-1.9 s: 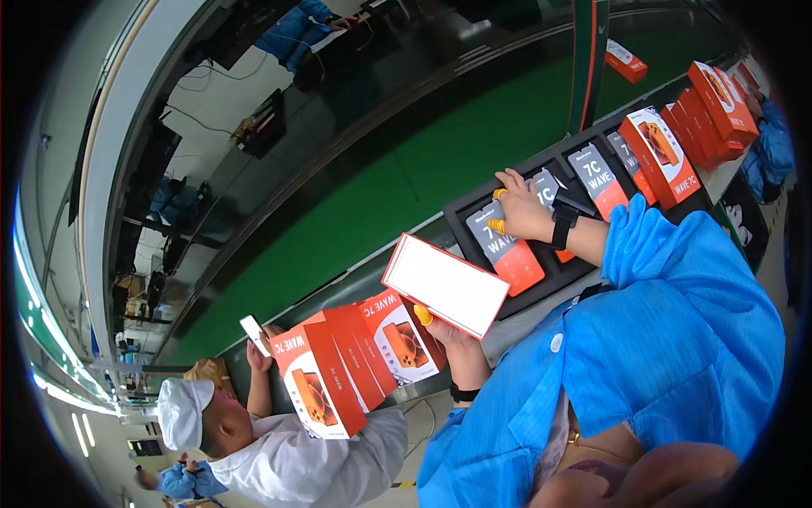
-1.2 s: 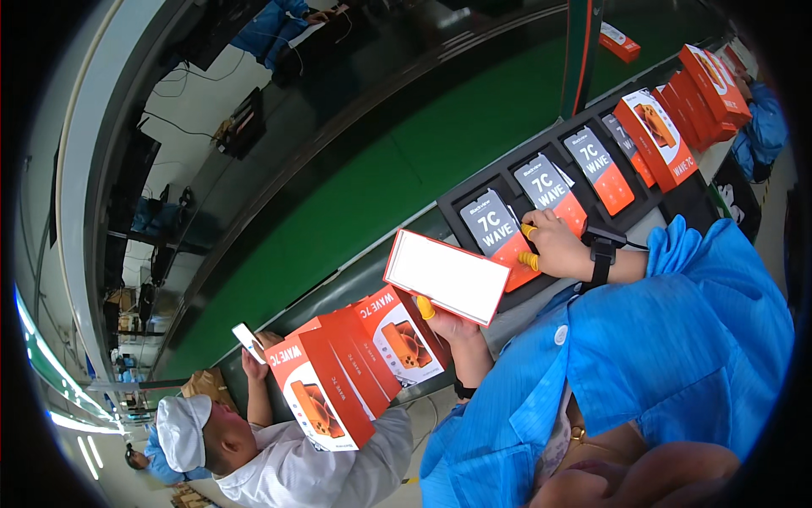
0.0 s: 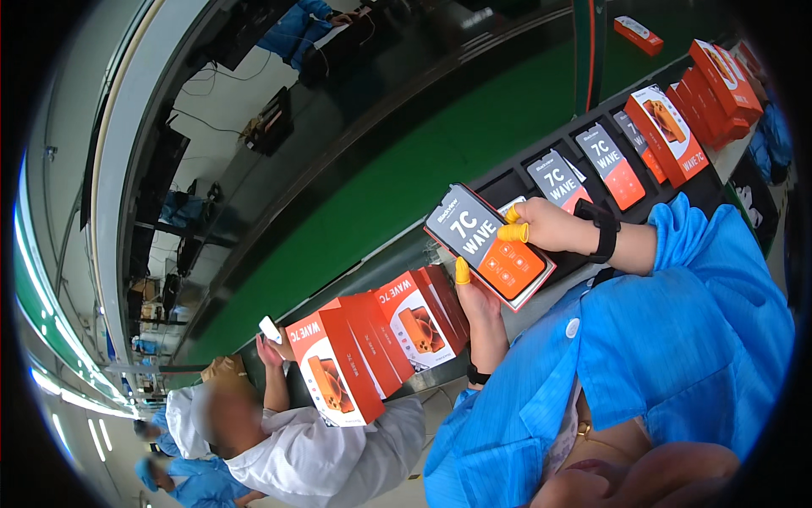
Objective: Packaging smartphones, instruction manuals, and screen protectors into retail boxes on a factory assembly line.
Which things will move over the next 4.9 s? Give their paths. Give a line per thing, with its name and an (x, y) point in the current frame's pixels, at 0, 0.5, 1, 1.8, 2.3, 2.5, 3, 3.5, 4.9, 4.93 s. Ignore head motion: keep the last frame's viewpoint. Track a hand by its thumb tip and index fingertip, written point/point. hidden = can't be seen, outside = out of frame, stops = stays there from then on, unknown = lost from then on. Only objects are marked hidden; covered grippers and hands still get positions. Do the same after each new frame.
orange box base with white interior: (523, 295) (492, 248) (472, 257) (457, 265) (452, 197) (431, 145) (457, 170) (471, 173) hidden hidden
smartphone in 7C WAVE wrap: (486, 243) (493, 246) (472, 256) (454, 266) (453, 196) (431, 141) (449, 162) hidden hidden hidden
orange WAVE 7C box lid: (667, 135) (667, 135) (667, 135) (667, 124) (570, 90) (471, 68) (458, 131) (447, 136) (488, 107) (488, 107)
white barcode label sheet: (511, 207) (511, 207) (511, 207) (511, 207) (511, 207) (511, 207) (511, 207) (511, 207) (516, 231) (516, 231)
left hand: (457, 258)/(469, 240) (458, 256)/(469, 236) (441, 267)/(452, 243) (430, 271)/(440, 246) (424, 206)/(430, 184) (400, 144)/(411, 133) (433, 157)/(436, 157) (434, 144)/(433, 144) (486, 212)/(451, 207) (486, 212)/(452, 208)
right hand: (499, 231)/(509, 224) (517, 242)/(530, 229) (509, 213)/(518, 186) (632, 147)/(652, 107) (580, 117)/(573, 62) (470, 78)/(477, 59) (452, 140)/(478, 124) (449, 159)/(464, 132) (515, 228)/(510, 206) (515, 228)/(510, 206)

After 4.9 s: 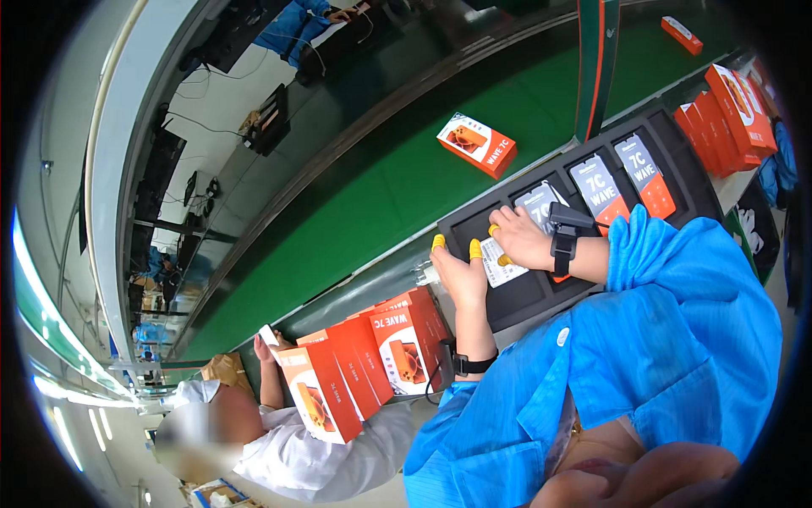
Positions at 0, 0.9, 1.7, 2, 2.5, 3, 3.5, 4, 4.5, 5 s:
white barcode label sheet: (501, 260) (510, 140) (658, 97) stops
orange WAVE 7C box lid: (405, 349) (405, 349) (405, 349) (405, 349) (399, 323) (415, 322) (531, 317) (528, 294) (524, 286) (521, 282)
left hand: (473, 240)/(439, 234) (467, 248)/(446, 244) (501, 279)/(463, 271) (434, 328)/(392, 333) (424, 339)/(377, 350) (445, 337)/(392, 335) (536, 335)/(493, 292) unknown
right hand: (502, 255)/(498, 233) (503, 119)/(510, 97) (578, 275)/(578, 245) (572, 249)/(572, 222) (564, 259)/(561, 238) (565, 274)/(560, 239) (557, 320)/(542, 291) (547, 322)/(531, 251) (544, 318)/(528, 247) (537, 313)/(527, 245)

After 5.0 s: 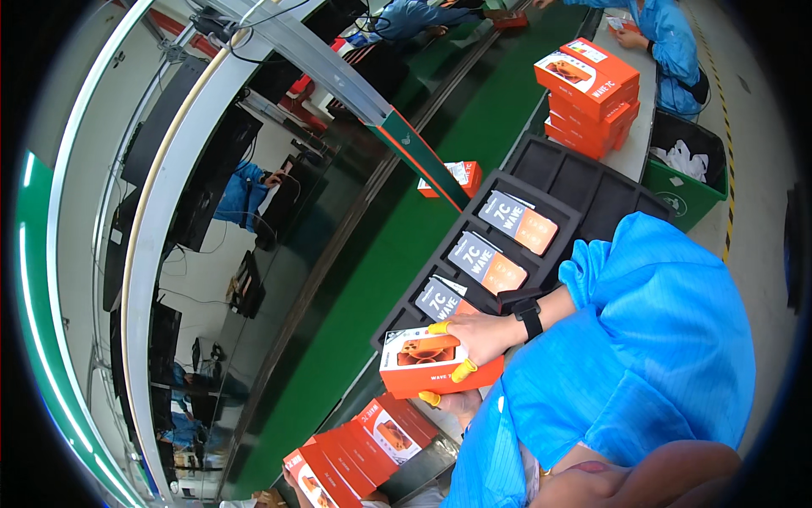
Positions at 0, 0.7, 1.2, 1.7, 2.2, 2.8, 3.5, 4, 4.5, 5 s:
orange WAVE 7C box lid: (434, 359) (436, 251) (578, 171) (562, 188) stops
orange box base with white interior: (431, 392) (435, 365) (430, 376) (429, 382) (432, 370) (434, 367) (430, 377) (442, 362) (431, 369) (425, 367)
smartphone in 7C WAVE wrap: (444, 302) (444, 302) (444, 302) (444, 302) (448, 312) (444, 316) (422, 362) stops
left hand: (405, 399)/(406, 364) (406, 388)/(410, 344) (403, 388)/(415, 348) (401, 395)/(406, 360) (401, 385)/(408, 352) (406, 382)/(408, 354) (411, 381)/(417, 351) (415, 377)/(421, 350) (405, 385)/(406, 361) (399, 385)/(405, 362)
right hand: (456, 377)/(433, 330) (466, 272)/(451, 199) (579, 187)/(592, 156) (547, 179)/(549, 148) (473, 310)/(477, 289) (458, 298)/(469, 289) (428, 342)/(438, 337) (440, 344)/(446, 334) (463, 276)/(464, 259) (586, 218)/(591, 190)

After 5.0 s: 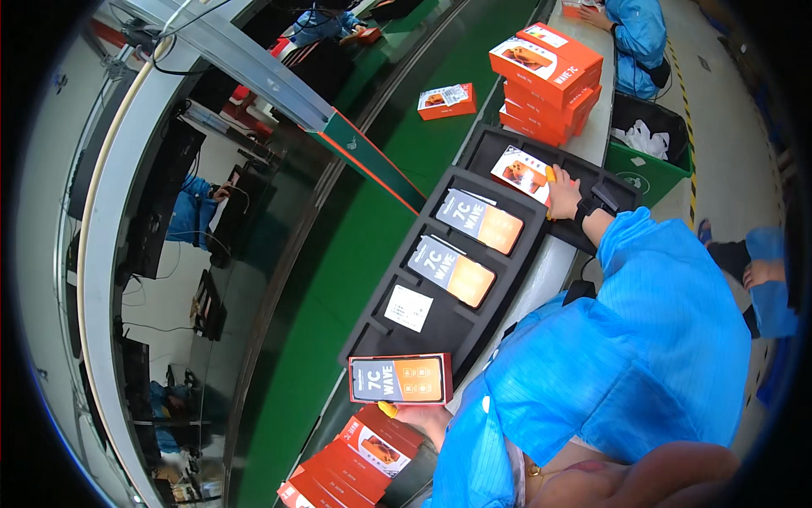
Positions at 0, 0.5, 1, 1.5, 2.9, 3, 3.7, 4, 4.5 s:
orange WAVE 7C box lid: (527, 177) (449, 220) (388, 368) (387, 368) (391, 372) (392, 373) (367, 341) (313, 295) (345, 295)
left hand: (376, 400)/(379, 376) (387, 390)/(385, 365) (389, 383)/(384, 358) (383, 394)/(382, 362) (389, 378)/(388, 363) (390, 378)/(389, 364) (357, 345)/(360, 334) (302, 300)/(308, 295) (341, 307)/(325, 314)
right hand: (550, 207)/(553, 178) (500, 252)/(481, 190) (440, 376)/(426, 339) (443, 383)/(429, 345) (440, 382)/(418, 344) (437, 387)/(416, 345) (403, 342)/(404, 319) (420, 305)/(411, 287) (430, 310)/(429, 295)

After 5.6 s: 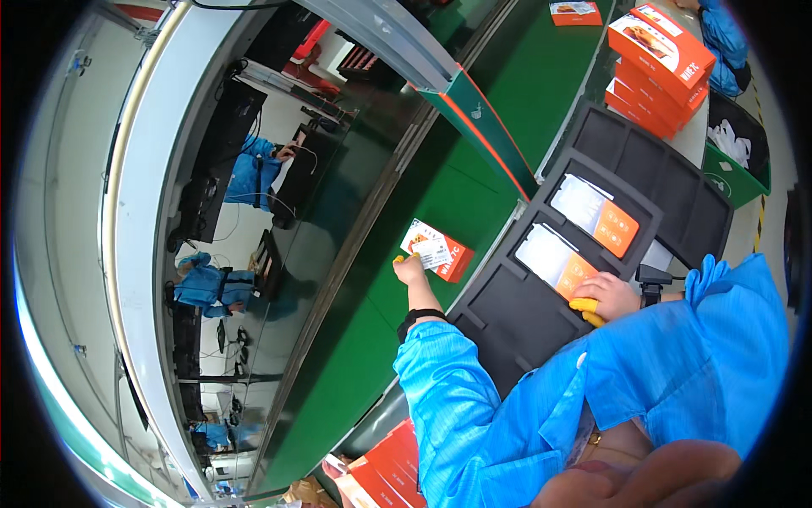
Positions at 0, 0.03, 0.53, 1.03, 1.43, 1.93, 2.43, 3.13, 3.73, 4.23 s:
white barcode label sheet: (433, 251) (434, 252) (465, 231) stops
orange WAVE 7C box lid: (434, 428) (434, 428) (434, 428) (434, 428) (429, 427) (429, 426) (416, 422) (522, 347) (504, 328) (530, 222)
left hand: (415, 250)/(399, 254) (416, 251)/(399, 256) (423, 286)/(384, 299) (460, 412)/(428, 425) (456, 422)/(424, 440) (457, 419)/(418, 439) (447, 424)/(406, 445) (494, 385)/(451, 354) (486, 366)/(483, 326) (475, 362)/(469, 331)
right hand: (587, 313)/(574, 301) (588, 311)/(575, 302) (590, 307)/(578, 297) (586, 309)/(576, 293) (606, 243)/(602, 217) (632, 176)/(636, 150) (592, 251)/(583, 221) (555, 367)/(522, 318) (534, 362)/(500, 297) (560, 261)/(510, 167)

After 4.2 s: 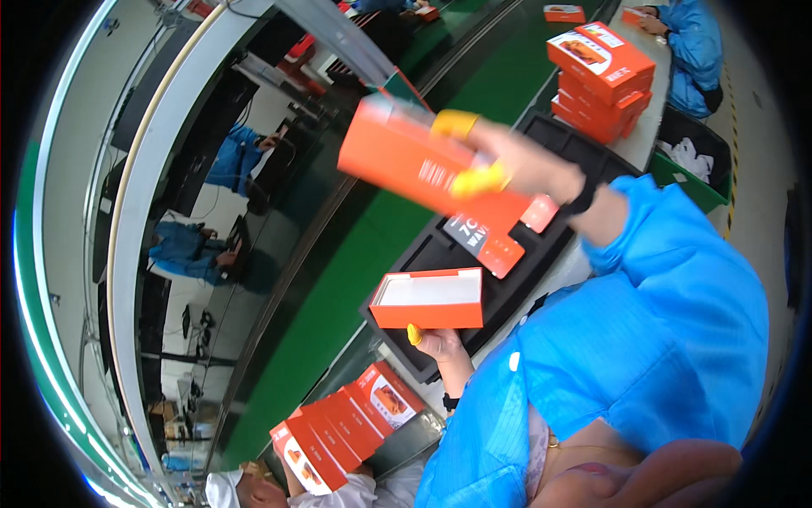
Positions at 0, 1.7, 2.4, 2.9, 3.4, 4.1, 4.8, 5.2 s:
orange WAVE 7C box lid: (429, 165) (584, 171) (584, 171) (584, 171) (578, 165) (445, 270) (435, 280) (434, 276)
orange box base with white interior: (428, 297) (456, 288) (455, 304) (451, 293) (454, 294) (459, 306) (446, 306) (444, 302)
smartphone in 7C WAVE wrap: (483, 243) (475, 241) (451, 285) (449, 288) (454, 289) (459, 305) hidden hidden
left hand: (408, 322)/(405, 296) (434, 295)/(427, 280) (426, 295)/(432, 277) (428, 296)/(432, 278) (424, 298)/(433, 278) (427, 293)/(429, 276) (423, 297)/(427, 273) (419, 297)/(426, 271)
right hand: (454, 196)/(422, 133) (474, 235)/(485, 221) (454, 269)/(447, 246) (463, 281)/(458, 264) (561, 170)/(569, 141) (476, 289)/(462, 242) (471, 311)/(468, 275) (472, 304)/(467, 269)

